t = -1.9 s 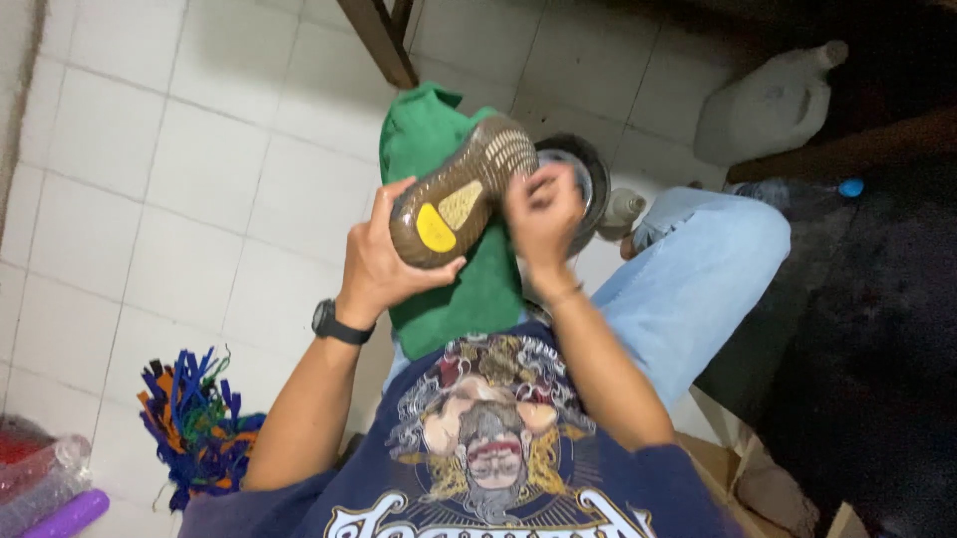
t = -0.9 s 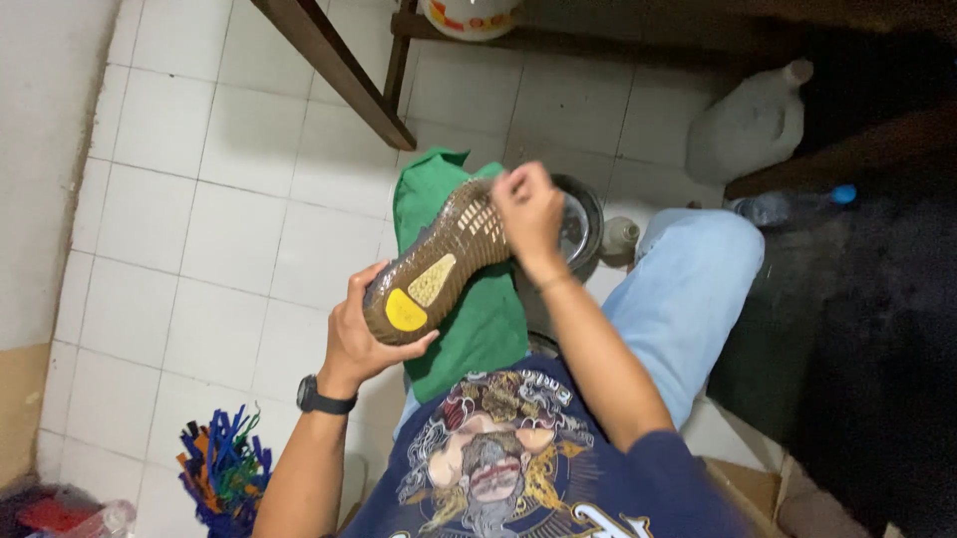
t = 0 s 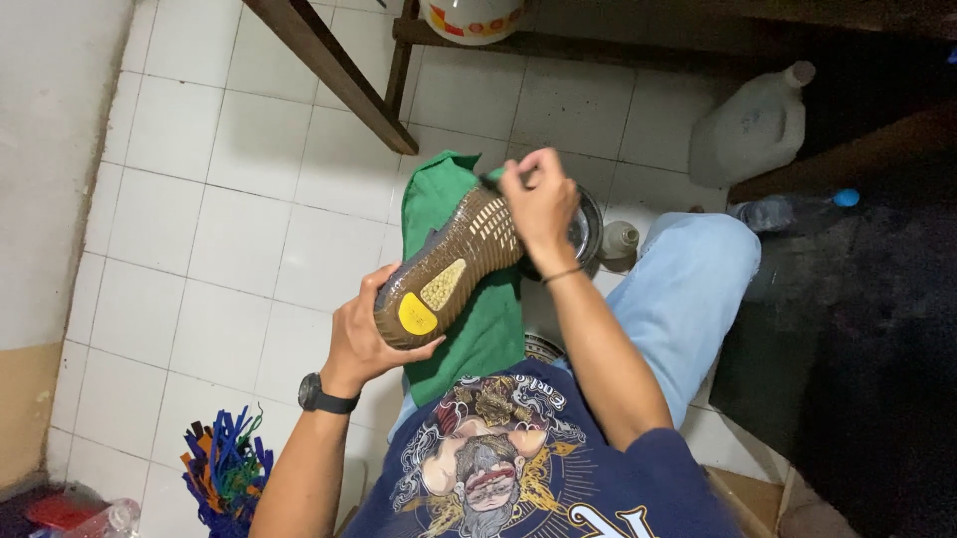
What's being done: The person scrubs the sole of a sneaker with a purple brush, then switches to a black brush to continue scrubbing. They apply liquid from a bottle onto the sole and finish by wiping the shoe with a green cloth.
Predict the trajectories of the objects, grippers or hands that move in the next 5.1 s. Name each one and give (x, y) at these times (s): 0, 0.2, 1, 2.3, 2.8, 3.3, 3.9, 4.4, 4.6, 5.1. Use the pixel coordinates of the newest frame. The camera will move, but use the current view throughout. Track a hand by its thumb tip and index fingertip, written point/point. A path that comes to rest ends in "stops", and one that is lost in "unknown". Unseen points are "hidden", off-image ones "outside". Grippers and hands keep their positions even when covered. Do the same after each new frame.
sneaker with brown and yellow sole: (450, 269) (453, 269) (449, 266) (447, 269) (443, 269) (423, 260) (424, 259) (432, 257) (437, 255) (460, 234)
small black brush: (507, 182) (511, 176) (524, 186) (501, 203) (503, 210) (524, 211) (522, 240) (532, 237) (520, 250) (492, 261)
left hand: (439, 343)/(395, 264) (443, 343)/(399, 262) (435, 339)/(392, 257) (436, 340)/(392, 259) (432, 334)/(390, 256) (406, 330)/(360, 253) (413, 335)/(362, 262) (430, 329)/(372, 263) (438, 324)/(379, 259) (460, 301)/(411, 232)
right hand: (500, 172)/(514, 176) (514, 165)/(527, 169) (520, 176)/(531, 182) (509, 179)/(519, 184) (509, 194)/(520, 195) (524, 196)/(533, 198) (527, 222)/(536, 228) (534, 227)/(544, 235) (523, 227)/(531, 234) (500, 225)/(510, 232)

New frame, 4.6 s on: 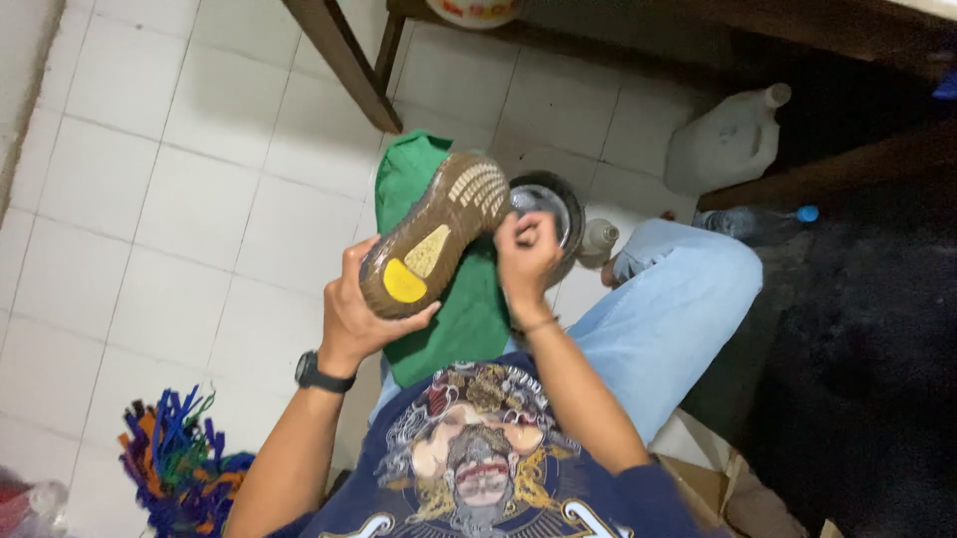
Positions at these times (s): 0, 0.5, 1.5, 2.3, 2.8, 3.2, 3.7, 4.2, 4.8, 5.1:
sneaker with brown and yellow sole: (437, 236) (462, 216) (473, 210) (521, 179) (596, 136) (600, 127) (610, 125) (580, 147) (450, 227) (443, 233)
small black brush: (513, 238) (486, 246) (505, 212) (881, 42) outside outside outside outside (534, 200) (502, 206)
left hand: (434, 307)/(376, 236) (458, 284)/(411, 210) (480, 274)/(444, 198) (519, 244)/(471, 152) (592, 221)/(543, 104) (597, 216)/(546, 95) (604, 220)/(550, 97) (579, 235)/(521, 117) (455, 298)/(403, 220) (453, 308)/(408, 232)
right hand: (517, 215)/(525, 222) (496, 211)/(506, 218) (507, 189)/(518, 194) (871, 57)/(885, 36) outside outside outside outside (522, 182)/(548, 191) (487, 193)/(510, 204)

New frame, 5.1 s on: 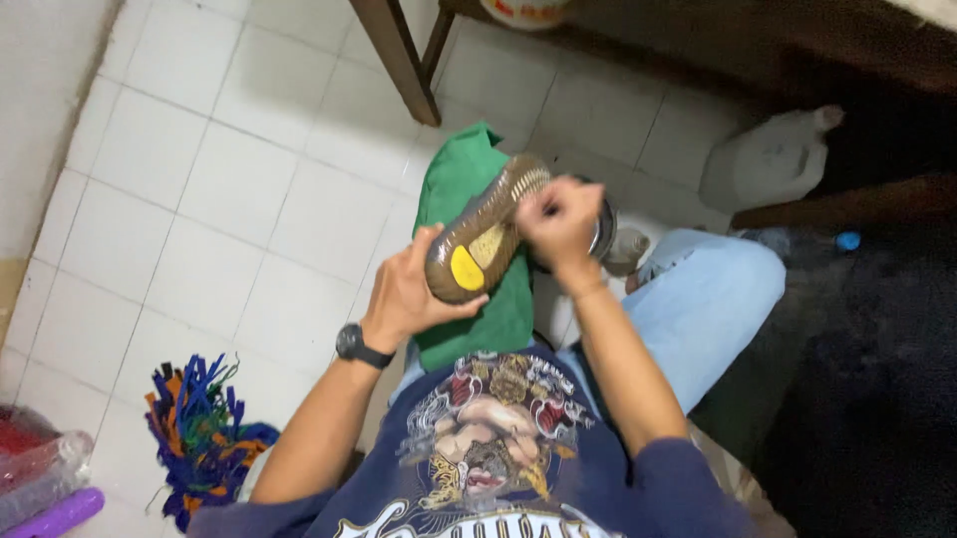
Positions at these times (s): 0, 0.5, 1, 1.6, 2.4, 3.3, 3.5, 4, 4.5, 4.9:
sneaker with brown and yellow sole: (483, 232) (497, 236) (500, 234) (506, 227) (510, 232) (509, 221) stops
small black brush: (540, 211) (533, 218) (532, 194) (557, 165) (551, 200) (517, 256) (517, 246) (524, 264) (531, 267) (557, 240)
left hand: (485, 306)/(449, 228) (495, 303)/(467, 213) (492, 301)/(466, 213) (490, 303)/(467, 218) (507, 298)/(480, 211) (503, 295)/(479, 211) (504, 296)/(478, 211) (501, 291)/(474, 209) (498, 289)/(473, 208) (493, 286)/(467, 204)
right hand: (527, 197)/(548, 210) (526, 193)/(545, 210) (540, 165)/(557, 186) (550, 159)/(564, 177) (538, 189)/(555, 206) (511, 217)/(530, 240) (509, 225)/(532, 245) (510, 236)/(531, 255) (524, 230)/(541, 254) (540, 218)/(552, 240)

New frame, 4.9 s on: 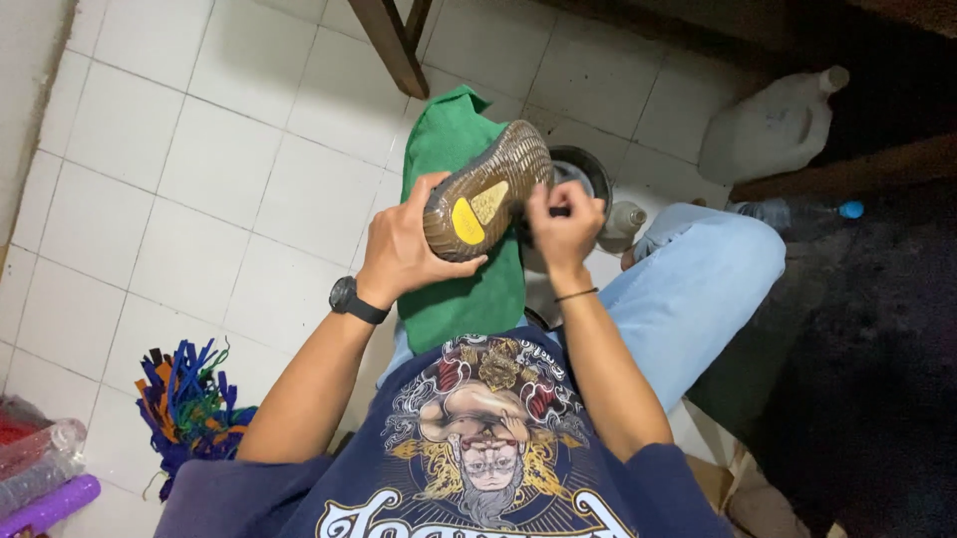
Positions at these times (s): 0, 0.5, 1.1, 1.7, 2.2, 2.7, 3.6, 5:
sneaker with brown and yellow sole: (487, 193) (481, 191) (467, 198) (443, 213) (426, 198) (421, 187) (429, 191) (460, 221)
small black brush: (546, 211) (550, 207) (528, 195) (516, 210) (525, 209) (522, 206) (532, 186) (530, 161)
left hand: (478, 262)/(447, 175) (473, 258)/(437, 172) (457, 274)/(419, 183) (421, 287)/(374, 202) (389, 265)/(356, 175) (384, 250)/(353, 165) (388, 264)/(360, 171) (441, 300)/(409, 210)
right hand: (527, 188)/(541, 212) (532, 187)/(541, 214) (511, 182)/(526, 209) (523, 181)/(535, 203) (530, 177)/(540, 198) (524, 181)/(537, 203) (530, 165)/(547, 187) (542, 138)/(555, 163)

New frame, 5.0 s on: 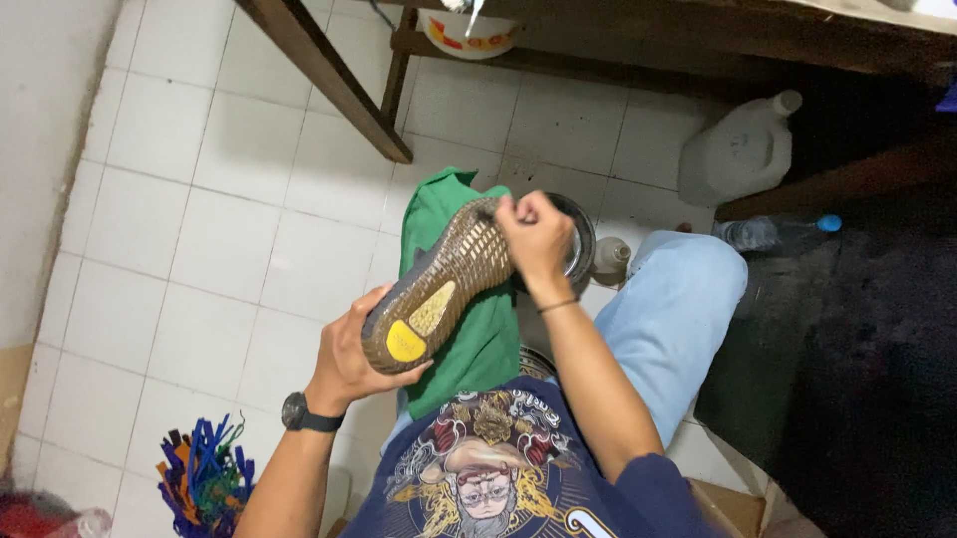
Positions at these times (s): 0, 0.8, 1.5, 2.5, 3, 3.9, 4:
sneaker with brown and yellow sole: (440, 287) (452, 283) (470, 269) (476, 265) (476, 264) (468, 264) (466, 264)
small black brush: (505, 218) (513, 194) (497, 264) (496, 286) (502, 284) (522, 254) (500, 271)
left hand: (429, 365)/(390, 283) (439, 362)/(408, 278) (475, 336)/(445, 253) (480, 326)/(455, 245) (477, 323)/(453, 242) (469, 322)/(443, 239) (465, 323)/(441, 244)
right hand: (513, 196)/(529, 218) (506, 191)/(526, 209) (489, 224)/(509, 247) (484, 252)/(504, 272) (493, 246)/(509, 270) (512, 236)/(525, 254) (501, 239)/(515, 260)

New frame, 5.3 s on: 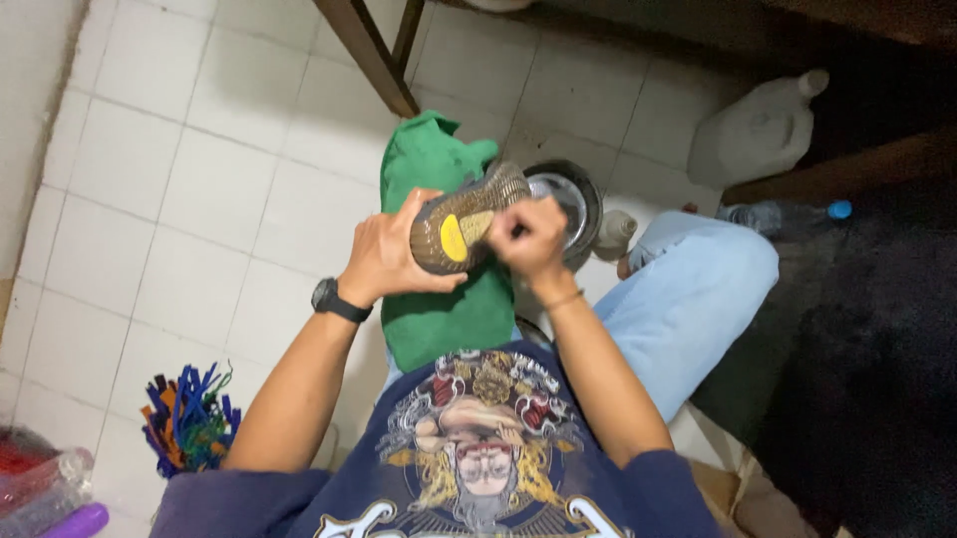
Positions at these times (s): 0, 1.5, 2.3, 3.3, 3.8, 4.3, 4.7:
sneaker with brown and yellow sole: (470, 221) (463, 219) (470, 221) (441, 240) (434, 252) (441, 257) (429, 233)
small black brush: (508, 233) (519, 225) (494, 233) (516, 182) (479, 198) (495, 184) (534, 173)
left hand: (461, 283)/(442, 196) (460, 277)/(439, 191) (471, 284)/(454, 194) (436, 318)/(398, 222) (425, 327)/(378, 245) (430, 331)/(392, 246) (391, 316)/(363, 222)
right hand: (501, 207)/(514, 223) (506, 211)/(515, 228) (478, 202)/(495, 226) (509, 168)/(525, 191) (488, 172)/(503, 189) (496, 167)/(512, 187) (526, 169)/(539, 187)

